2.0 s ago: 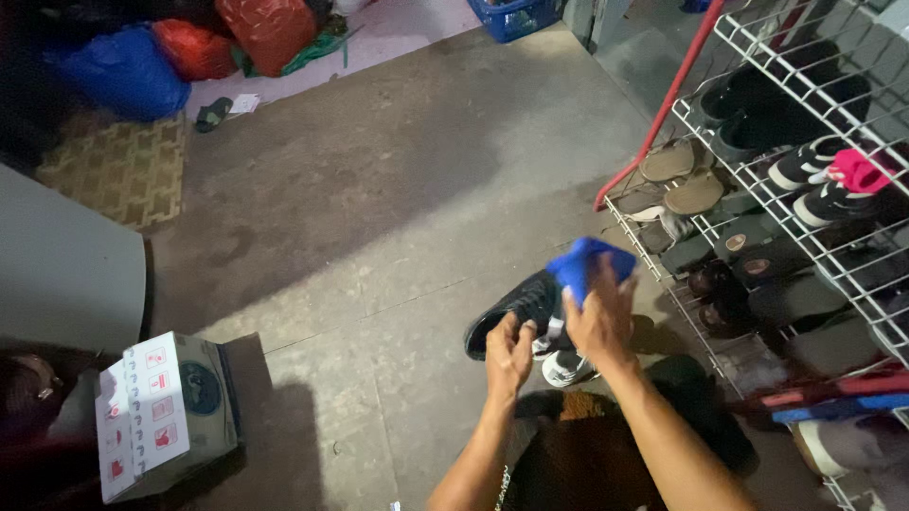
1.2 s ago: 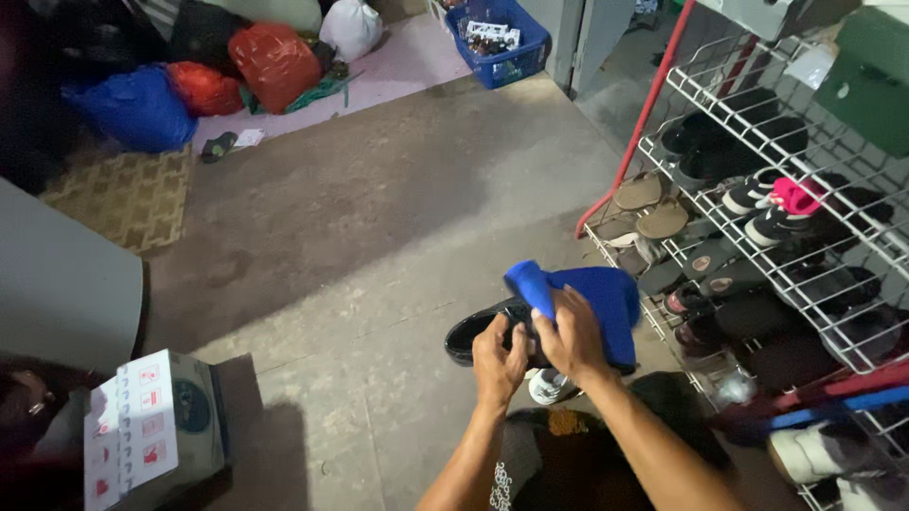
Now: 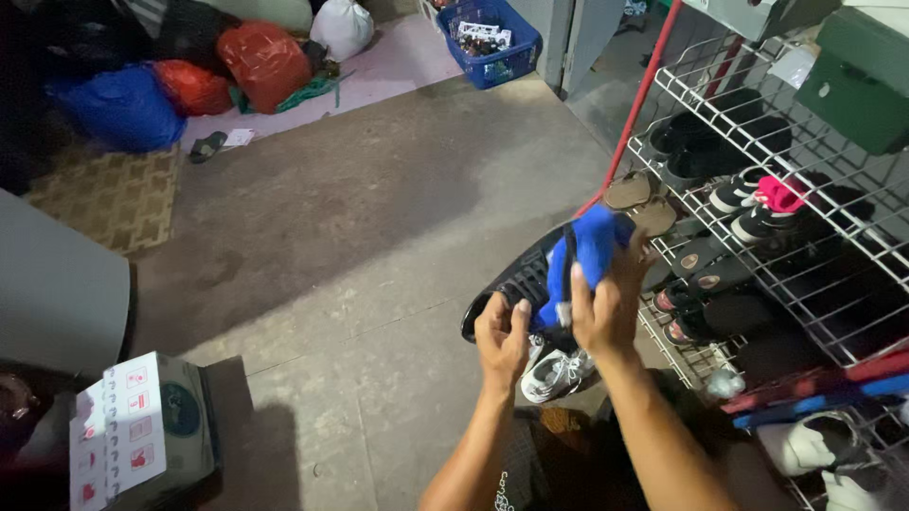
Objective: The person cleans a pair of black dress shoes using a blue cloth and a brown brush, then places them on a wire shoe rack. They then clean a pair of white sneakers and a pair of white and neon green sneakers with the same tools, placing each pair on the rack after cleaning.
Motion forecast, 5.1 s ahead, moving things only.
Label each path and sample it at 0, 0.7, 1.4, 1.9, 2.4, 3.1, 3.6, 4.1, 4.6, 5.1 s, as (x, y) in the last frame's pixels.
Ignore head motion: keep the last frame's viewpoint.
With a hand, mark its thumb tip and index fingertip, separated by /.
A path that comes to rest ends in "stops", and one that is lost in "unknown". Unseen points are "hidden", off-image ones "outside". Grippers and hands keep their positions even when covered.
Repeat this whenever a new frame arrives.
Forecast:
black lace-up dress shoe: (528, 278) (550, 251) (528, 288) (520, 305) (540, 288) (509, 294) (479, 385) (463, 397) stops
black lace-up dress shoe: hidden hidden hidden hidden hidden (505, 444) (505, 444) (505, 444) (497, 454) (493, 360)
blue cloth: (585, 260) (594, 259) (594, 259) (623, 292) (611, 270) (618, 344) (618, 372) (601, 379) (598, 378) (597, 355)
left hand: (524, 302)/(524, 314) (511, 296)/(518, 295) (573, 348)/(570, 335) (567, 360)/(564, 352) (563, 329)/(559, 330) (482, 315)/(481, 325) (459, 391)/(455, 395) (492, 445)/(471, 463) (488, 460)/(486, 465) (476, 375)/(480, 372)
right hand: (580, 270)/(597, 245) (585, 271)/(579, 262) (580, 271)/(593, 272) (561, 300)/(560, 284) (600, 286)/(599, 286) (649, 341)/(648, 322) (635, 376)/(629, 366) (622, 376)/(614, 376) (616, 374)/(608, 373) (617, 343)/(613, 344)

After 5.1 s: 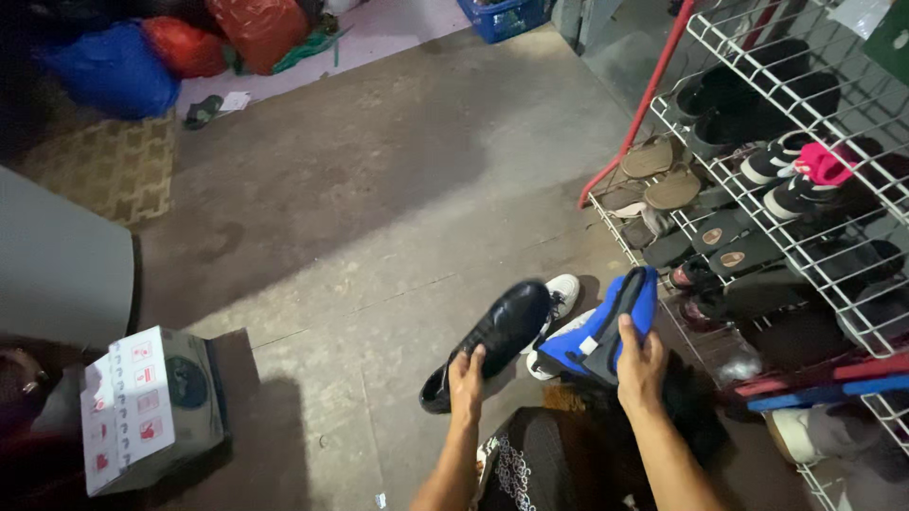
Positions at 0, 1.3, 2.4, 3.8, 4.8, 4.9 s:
black lace-up dress shoe: (497, 335) (566, 243) (583, 252) (579, 233) (579, 238) (580, 221)
blue cloth: (604, 331) (593, 270) (620, 287) (620, 257) (631, 215) (603, 259)
left hand: (481, 349)/(485, 346) (555, 295)/(561, 282) (556, 294)/(566, 282) (560, 283)/(568, 277) (551, 281)/(559, 276) (544, 271)/(552, 265)
right hand: (625, 319)/(621, 319) (607, 271)/(616, 250) (646, 278)/(652, 259) (606, 274)/(644, 238) (616, 247)/(664, 207) (589, 281)/(600, 261)

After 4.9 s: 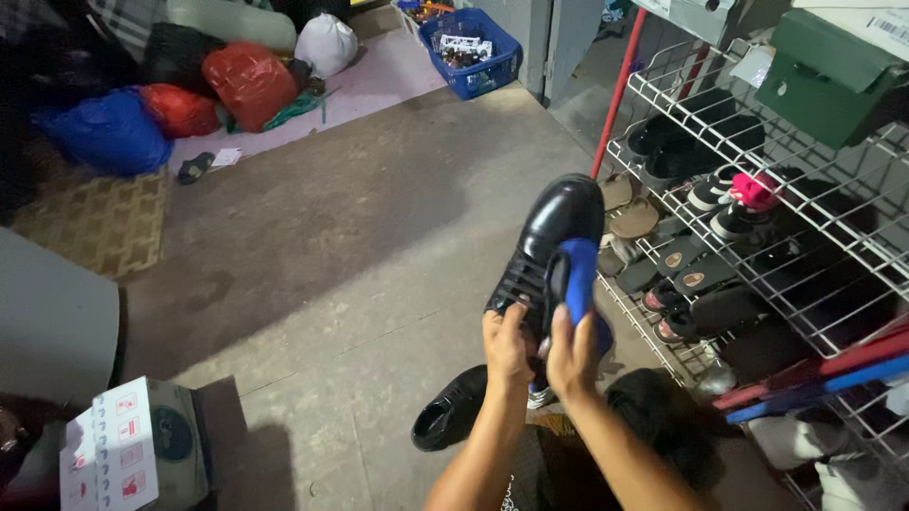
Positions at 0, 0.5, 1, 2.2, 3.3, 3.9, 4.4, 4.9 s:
blue cloth: (575, 290) (589, 275) (589, 321) (587, 334) (558, 315) (584, 324) (573, 325) (549, 326)
left hand: (521, 303)/(528, 297) (520, 305)/(536, 288) (507, 306)/(534, 289) (500, 302)/(531, 292) (517, 308)/(552, 311) (516, 309)/(551, 312) (533, 318)/(544, 334) (521, 306)/(542, 313)
right hand: (564, 311)/(574, 291) (573, 307)/(594, 276) (580, 338)/(577, 334) (574, 328)/(582, 320) (549, 344)/(543, 298) (562, 325)/(571, 299) (563, 326)/(557, 309) (539, 343)/(564, 297)

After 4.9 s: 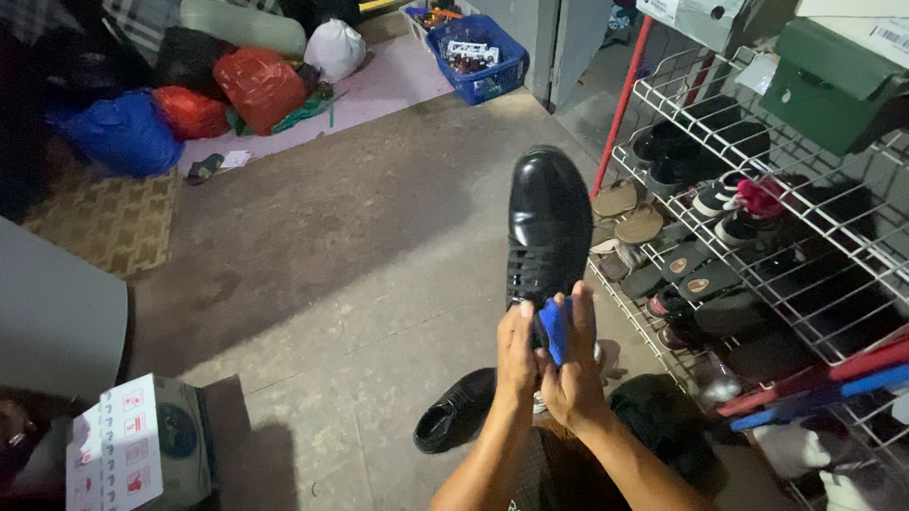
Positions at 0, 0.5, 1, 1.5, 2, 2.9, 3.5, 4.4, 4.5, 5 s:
black lace-up dress shoe: (548, 238) (518, 243) (471, 274) (469, 406) (464, 478) (494, 441) stops
blue cloth: (554, 326) (566, 318) (503, 387) (608, 374) (607, 370) (628, 393) (635, 372) (539, 346) (529, 345) (534, 363)
left hand: (526, 307)/(547, 314) (509, 304)/(510, 284) (465, 321)/(470, 333) (456, 422)/(446, 417) (455, 489)/(446, 478) (606, 429)/(599, 417) (599, 361)/(605, 348) (513, 346)/(509, 308) (502, 345)/(499, 315) (503, 341)/(498, 328)
right hand: (544, 343)/(570, 297) (552, 334)/(570, 308) (530, 342)/(528, 376) (673, 333)/(647, 317) (678, 343)/(649, 319) (600, 418)/(602, 407) (658, 350)/(645, 347) (543, 366)/(540, 351) (526, 370)/(527, 348) (557, 371)/(563, 353)

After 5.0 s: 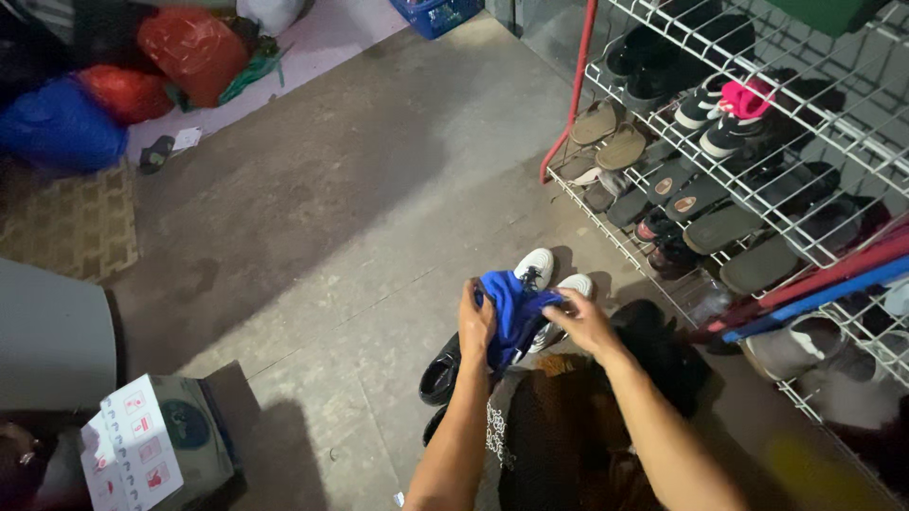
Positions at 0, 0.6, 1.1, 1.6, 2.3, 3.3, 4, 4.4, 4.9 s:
blue cloth: (513, 314) (375, 357) (400, 443) (385, 428) stops
brown feather duster: (575, 397) (575, 397) (573, 411) (659, 266) (635, 306) (670, 256) (609, 233) (604, 210) (645, 210)
black ankle boot: (642, 332) (642, 332) (642, 332) (642, 332) (618, 339) (618, 261) (630, 304) (630, 300) (604, 252)
left hand: (489, 291)/(483, 278) (374, 356)/(363, 344) (375, 411)/(358, 392) (551, 303)/(548, 302) (608, 380)/(593, 347) (556, 307)/(564, 282) (576, 311)/(591, 301) (584, 310)/(598, 303) (537, 274)/(535, 241)
right hand: (547, 311)/(552, 292) (637, 416)/(642, 413) (597, 453)/(602, 460) (642, 327)/(654, 325) (664, 343)/(665, 330) (693, 323)/(699, 313) (683, 295)/(686, 279) (685, 259)/(681, 241) (659, 301)/(666, 292)

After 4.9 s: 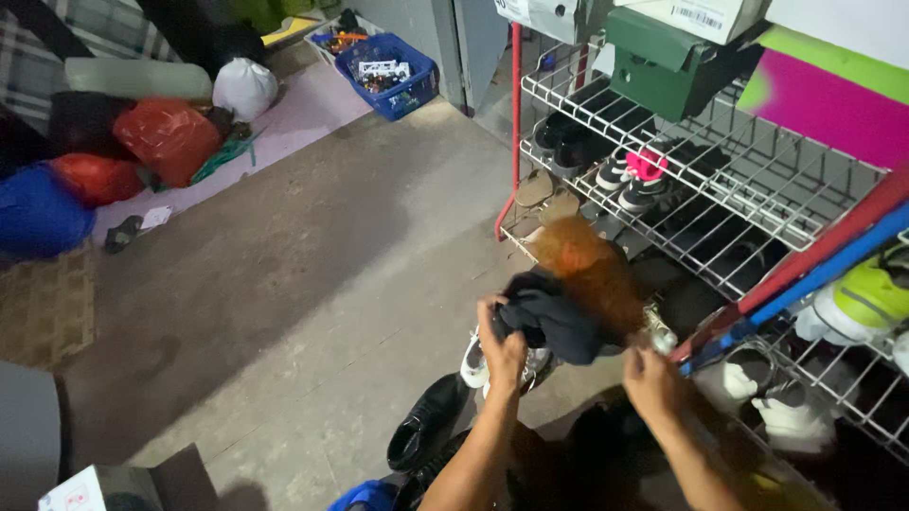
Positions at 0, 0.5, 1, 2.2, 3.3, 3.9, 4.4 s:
brown feather duster: (589, 274) (605, 260) (592, 289) (660, 372) (615, 387) (625, 376) (652, 283)
black ankle boot: (548, 318) (533, 306) (532, 268) (582, 367) (555, 394) stops
black ankle boot: (608, 433) (608, 433) (608, 433) (608, 433) (599, 461) (609, 446) (631, 402)
left hand: (511, 332)/(505, 301) (497, 327)/(487, 294) (505, 313)/(490, 280) (553, 370)/(542, 337) (589, 454)/(574, 416) (600, 423)/(592, 415) (623, 438)/(614, 361)
right hand: (629, 350)/(634, 341) (643, 333)/(647, 325) (600, 365)/(607, 360) (670, 423)/(675, 430) (597, 437)/(615, 415) (614, 433)/(621, 406) (639, 366)/(652, 334)

